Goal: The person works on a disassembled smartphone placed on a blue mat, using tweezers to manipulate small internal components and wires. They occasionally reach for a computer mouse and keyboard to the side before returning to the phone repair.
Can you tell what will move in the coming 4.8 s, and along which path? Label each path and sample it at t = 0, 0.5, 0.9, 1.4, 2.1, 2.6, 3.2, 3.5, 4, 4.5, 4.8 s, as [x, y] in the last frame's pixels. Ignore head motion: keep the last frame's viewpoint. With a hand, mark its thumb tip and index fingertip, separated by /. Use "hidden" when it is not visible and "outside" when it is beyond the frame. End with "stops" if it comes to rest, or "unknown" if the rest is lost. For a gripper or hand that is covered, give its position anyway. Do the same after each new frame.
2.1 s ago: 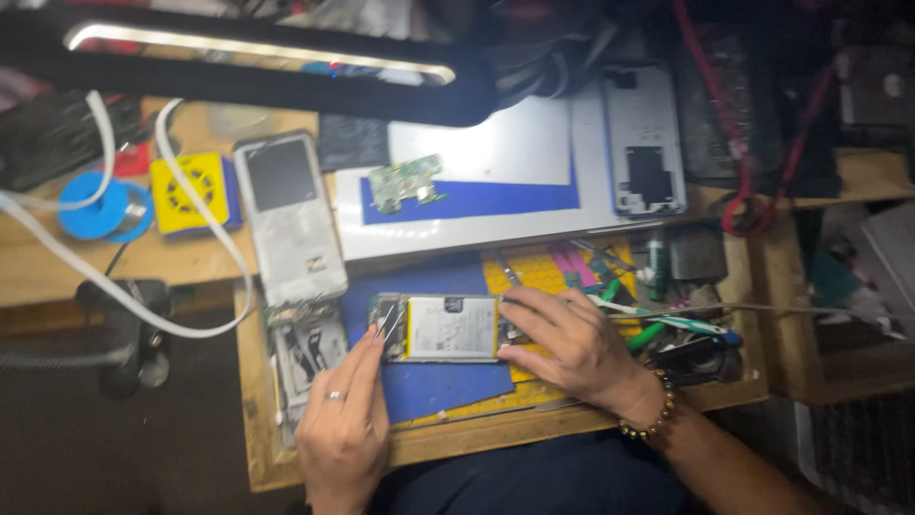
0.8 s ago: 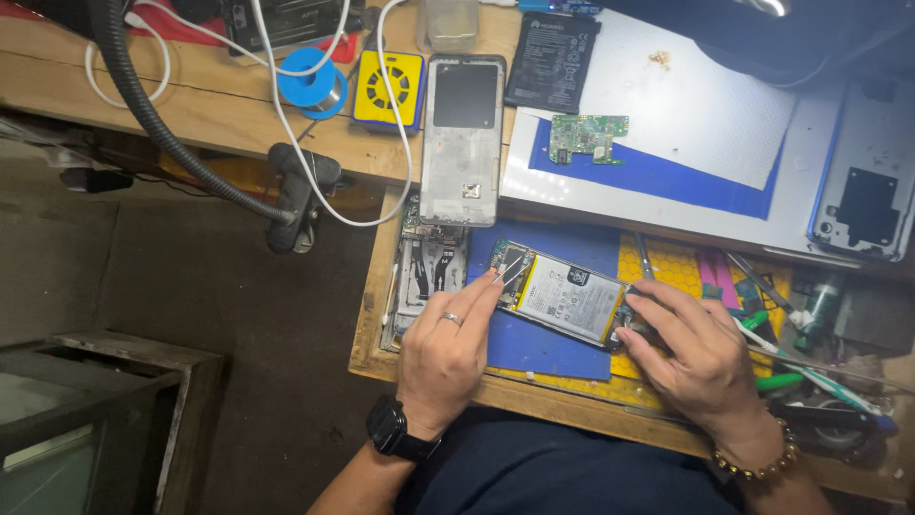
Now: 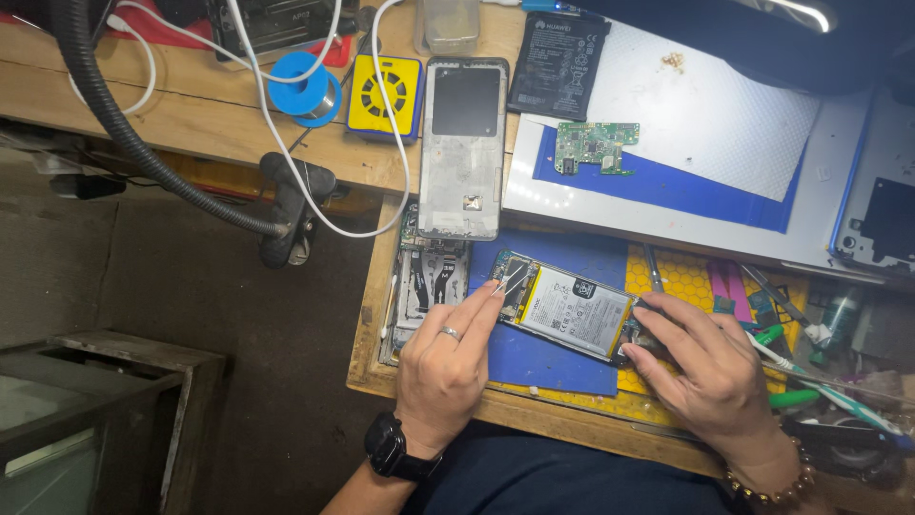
grey USB charging cable: [801, 375] [798, 380] [798, 380] [798, 380] [798, 381] [799, 383] [809, 390] [811, 394] [805, 402] [818, 398] [817, 399]
right hand: [629, 352]/[642, 314] [626, 355]/[641, 317] [626, 357]/[641, 317] [625, 358]/[641, 317] [625, 357]/[641, 318] [626, 357]/[640, 316] [662, 352]/[666, 326] [662, 357]/[667, 345] [654, 359]/[656, 345] [658, 354]/[654, 330] [655, 352]/[659, 330]

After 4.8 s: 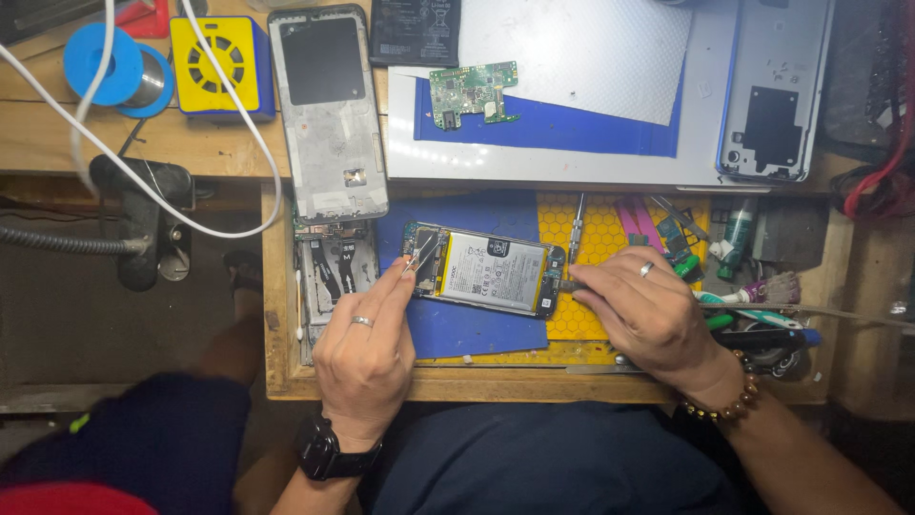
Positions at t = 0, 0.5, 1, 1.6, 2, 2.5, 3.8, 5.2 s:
grey USB charging cable: [729, 306] [726, 304] [690, 298] stops
right hand: [573, 294]/[572, 272] [572, 301]/[573, 265] [544, 357]/[550, 333] [544, 357]/[550, 335] [541, 360]/[547, 338] [548, 369]/[554, 349] [539, 378]/[549, 362] [539, 378]/[548, 361]

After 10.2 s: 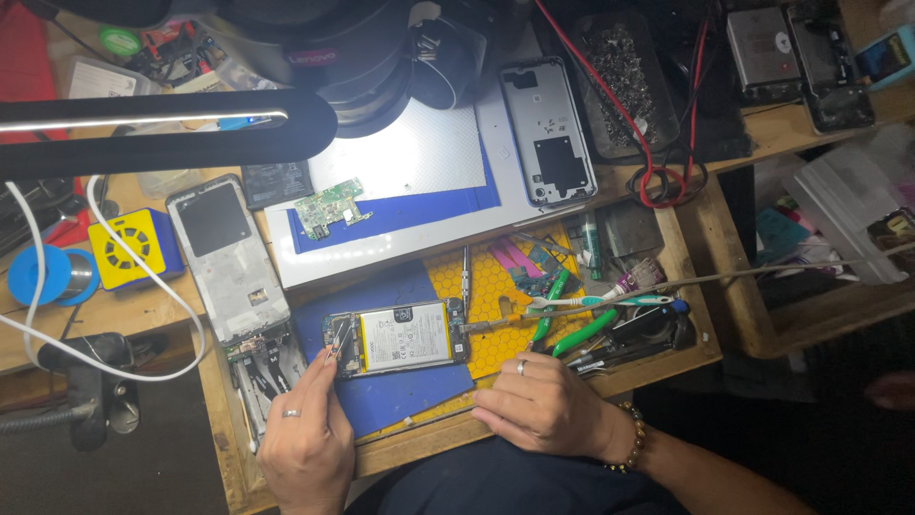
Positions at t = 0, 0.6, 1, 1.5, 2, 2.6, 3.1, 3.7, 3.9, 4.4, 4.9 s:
metal tweezers: [337, 340] [337, 340] [324, 356] [317, 377] [317, 372] [332, 376] [346, 372] [358, 364] [357, 366] [359, 370] [373, 374]
grey USB charging cable: [612, 302] [612, 302] [612, 302] [612, 302] [612, 302] [612, 302] [609, 293] [635, 288] [627, 280] [582, 277] [558, 277]
left hand: [323, 388]/[330, 361] [322, 386]/[329, 361] [319, 383]/[315, 368] [322, 383]/[308, 378] [319, 378]/[305, 362] [336, 379]/[323, 375] [347, 374]/[339, 363] [356, 375]/[347, 363] [356, 375]/[346, 363] [361, 380]/[346, 369] [371, 385]/[356, 377]
right hand: [475, 415]/[480, 401] [477, 416]/[479, 403] [475, 418]/[478, 402] [474, 415]/[476, 399] [473, 414]/[476, 398] [475, 407]/[479, 393] [474, 337]/[473, 318] [486, 307]/[483, 292] [480, 305]/[477, 291] [428, 327]/[421, 314] [382, 328]/[376, 314]

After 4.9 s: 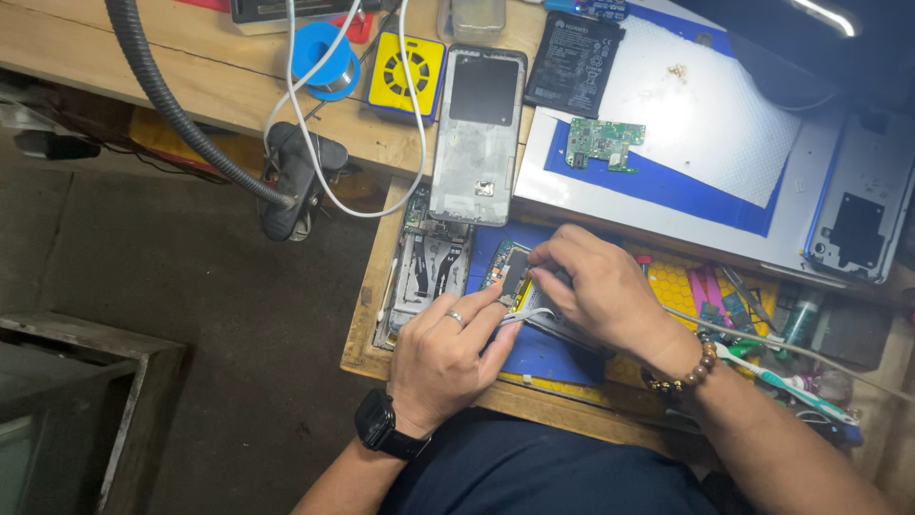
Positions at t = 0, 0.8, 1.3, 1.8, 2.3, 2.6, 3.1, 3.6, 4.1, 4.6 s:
metal tweezers: [520, 316] [519, 316] [521, 317] [521, 316] [522, 314] [516, 314] [512, 307] [508, 276] [506, 282] [506, 270]
grey USB charging cable: [708, 325] [709, 316] [708, 312] [717, 310] [726, 317] [759, 328] [779, 373] [769, 408] [766, 412] [755, 410]
opened smartphone with exposed battery: [546, 298] [546, 298] [546, 299] [549, 296] [552, 301] [550, 299] [561, 298] stops
left hand: [513, 325]/[503, 310] [515, 324]/[504, 309] [515, 326]/[505, 310] [514, 325]/[505, 308] [512, 323]/[504, 308] [509, 324]/[502, 310] [507, 314]/[503, 295] [486, 294]/[493, 268] [491, 297]/[490, 287] [493, 292]/[492, 280]
right hand: [535, 276]/[537, 261] [554, 286]/[543, 264] [560, 296]/[533, 267] [564, 296]/[535, 267] [557, 299]/[537, 267] [548, 298]/[533, 263] [608, 342]/[626, 342] [641, 361]/[642, 336] [637, 392]/[633, 372] [628, 374]/[622, 353]

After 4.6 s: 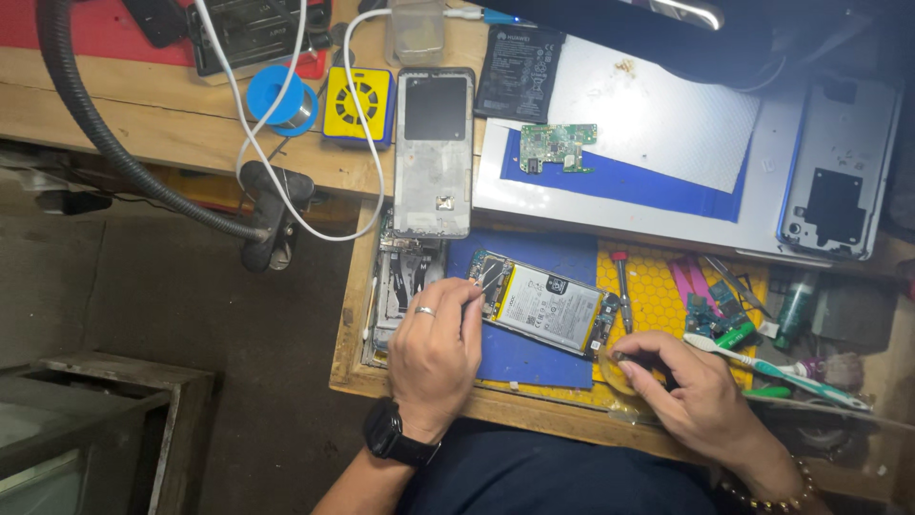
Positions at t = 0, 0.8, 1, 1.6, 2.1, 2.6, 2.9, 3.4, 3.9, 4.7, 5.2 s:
grey USB charging cable: [765, 401] [758, 402] [758, 402] [758, 402] [759, 402] [761, 403] [762, 402] [782, 381] [777, 388] [794, 391] [892, 406]
right hand: [628, 372]/[620, 350] [625, 376]/[621, 353] [625, 376]/[620, 353] [623, 376]/[619, 353] [623, 377]/[618, 355] [622, 377]/[618, 356] [621, 377]/[618, 356] [633, 340]/[638, 326] [627, 350]/[628, 335] [635, 359]/[604, 329] [629, 361]/[599, 333]

